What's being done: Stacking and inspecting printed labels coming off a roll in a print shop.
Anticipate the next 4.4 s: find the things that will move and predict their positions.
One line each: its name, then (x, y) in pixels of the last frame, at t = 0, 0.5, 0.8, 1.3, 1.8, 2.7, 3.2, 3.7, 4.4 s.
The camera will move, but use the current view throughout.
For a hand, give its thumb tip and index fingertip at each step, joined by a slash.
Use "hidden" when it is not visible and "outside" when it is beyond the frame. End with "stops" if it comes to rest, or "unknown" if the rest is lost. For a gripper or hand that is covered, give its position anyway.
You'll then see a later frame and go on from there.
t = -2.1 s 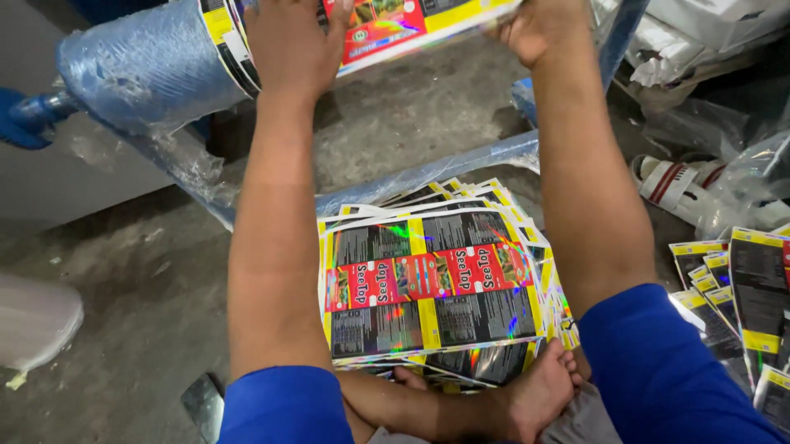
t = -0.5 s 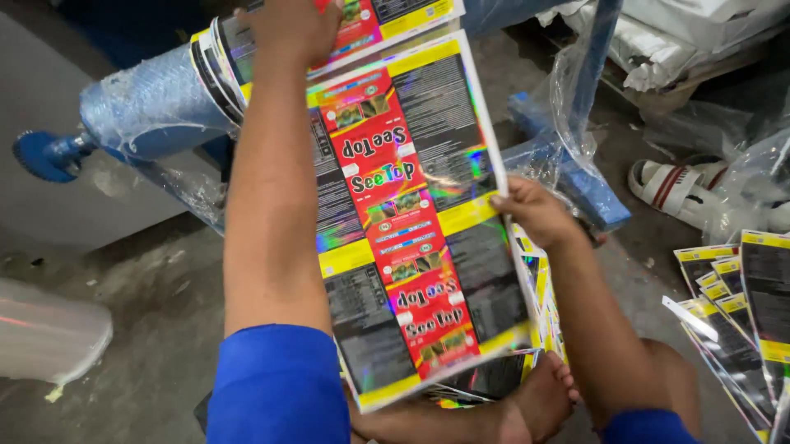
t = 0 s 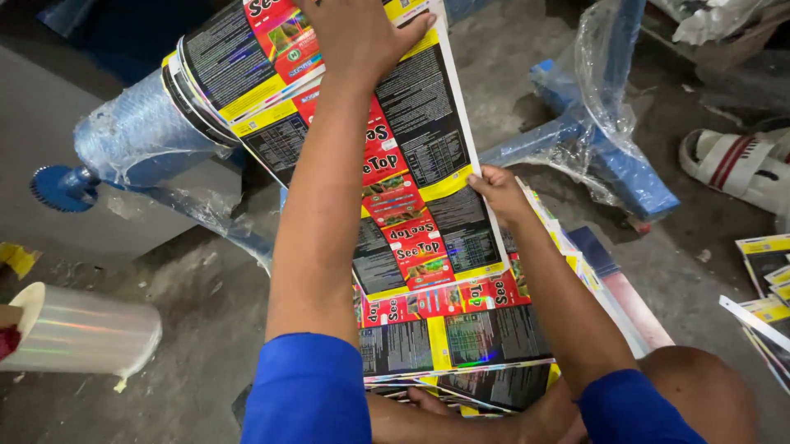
holographic SeeTop label sheet: (395, 203) (416, 253) (431, 238) (436, 243) (449, 230) stops
right hand: (467, 177)/(459, 175) (480, 202)/(475, 192) (426, 170)/(421, 166) (444, 233)/(442, 212) (489, 330)/(503, 323) (438, 398)/(421, 367) (723, 250)/(737, 241) (715, 329)/(778, 305) (702, 337)/(692, 318)

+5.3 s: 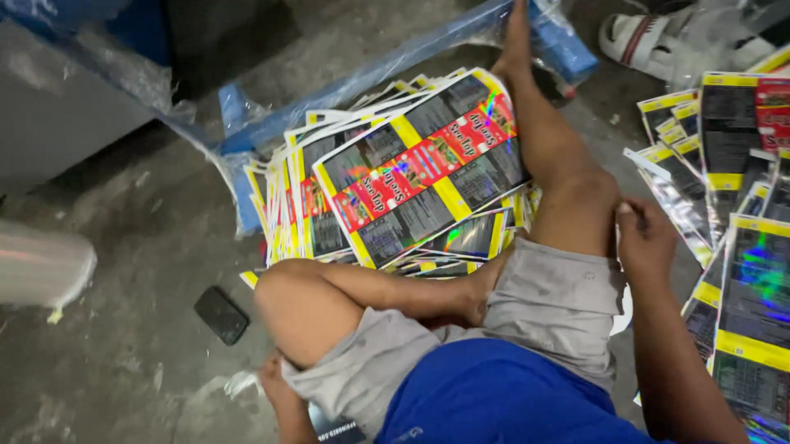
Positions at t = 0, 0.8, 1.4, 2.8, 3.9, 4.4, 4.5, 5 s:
holographic SeeTop label sheet: (422, 166) (366, 157) (391, 171) (357, 177) stops
left hand: (308, 322)/(306, 328) (336, 264)/(324, 208) (345, 242)/(338, 220) (311, 229)/(306, 213) (264, 203)/(256, 188) (211, 67)/(201, 40) outside outside
right hand: (625, 210)/(619, 207) (426, 122)/(439, 104) outside (451, 36)/(467, 23) outside outside outside outside

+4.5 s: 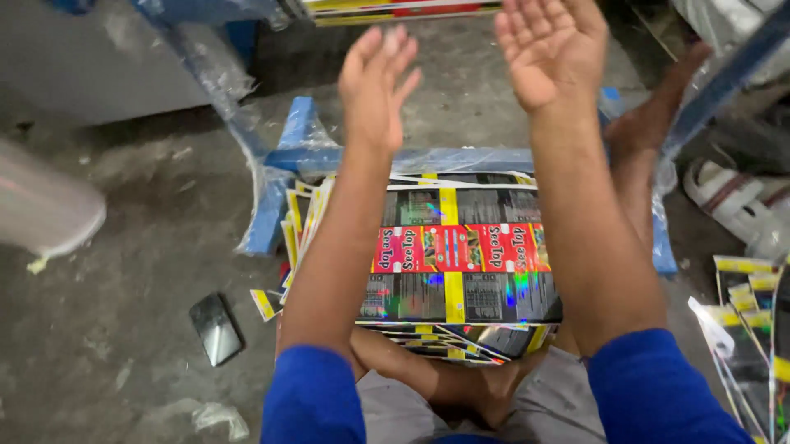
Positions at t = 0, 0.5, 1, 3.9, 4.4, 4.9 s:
holographic SeeTop label sheet: outside outside (422, 24) (436, 232) (482, 261) (500, 270)
left hand: (391, 43)/(389, 31) (346, 1)/(353, 11) (349, 191)/(350, 184) (442, 61)/(433, 10) unknown
right hand: outside outside/(568, 17) (523, 128)/(524, 108) (507, 203)/(500, 193) (553, 229)/(547, 227) (577, 244)/(570, 232)

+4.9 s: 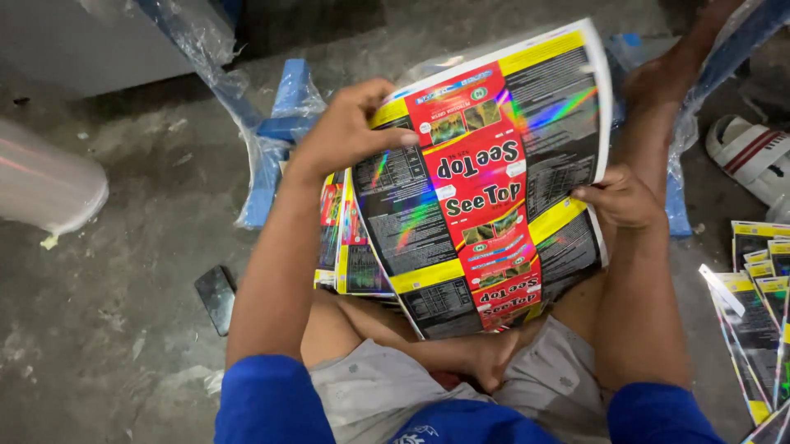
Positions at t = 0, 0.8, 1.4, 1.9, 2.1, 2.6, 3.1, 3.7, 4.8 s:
holographic SeeTop label sheet: (496, 228) (396, 221) (458, 234) (450, 239) (454, 235) (436, 243) (417, 243) (414, 247) hidden
flat metal blade: (722, 290) (775, 252) hidden hidden hidden (396, 218) (282, 249) (302, 268) (361, 316)
left hand: (414, 142)/(408, 113) (313, 339)/(307, 328) (350, 332)/(341, 336) (318, 262)/(315, 257) (316, 247)/(300, 241) (308, 245)/(311, 249) (292, 257)/(297, 260) (289, 258)/(291, 261) unknown
right hand: (578, 194)/(572, 182) outside unknown

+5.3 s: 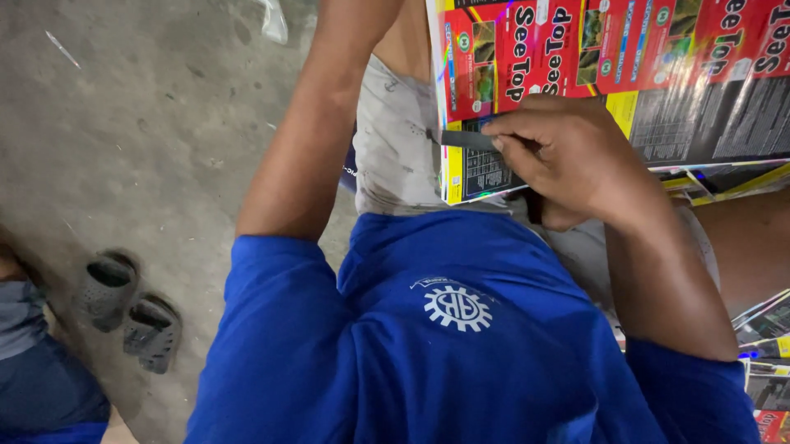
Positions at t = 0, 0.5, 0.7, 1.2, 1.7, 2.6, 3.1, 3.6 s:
holographic SeeTop label sheet: hidden (635, 51) (635, 51) (632, 63) (634, 66) (635, 77) (631, 84) (632, 91)
flat metal blade: (472, 141) (490, 152) (498, 152) (478, 157) (473, 157) (472, 176) (480, 172) (476, 183)
thin strip of clear film: hidden (352, 33) (369, 63) stops
right hand: (502, 143)/(494, 129) (522, 163)/(517, 148) (530, 170)/(527, 153) (508, 183)/(504, 166) (496, 188)/(493, 170) (497, 204)/(493, 186) (508, 201)/(505, 182) (504, 208)/(499, 193)

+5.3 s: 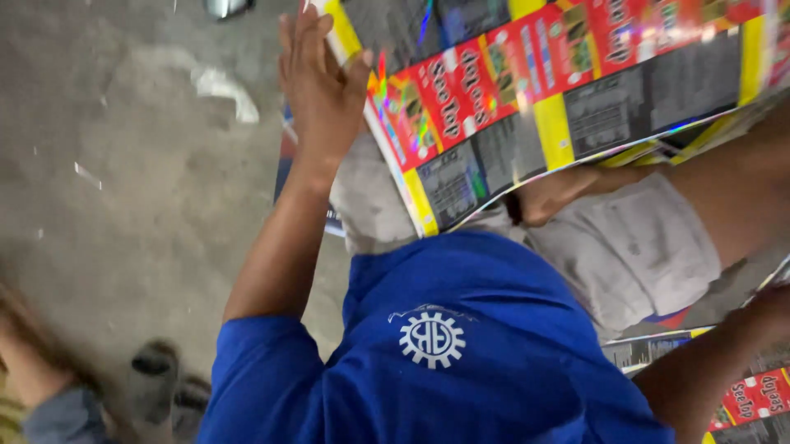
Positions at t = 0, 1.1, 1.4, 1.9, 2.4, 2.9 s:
holographic SeeTop label sheet: (537, 59) outside outside stops
left hand: (361, 54)/(324, 19) outside outside unknown
right hand: (774, 293)/(774, 300) (631, 21)/outside unknown

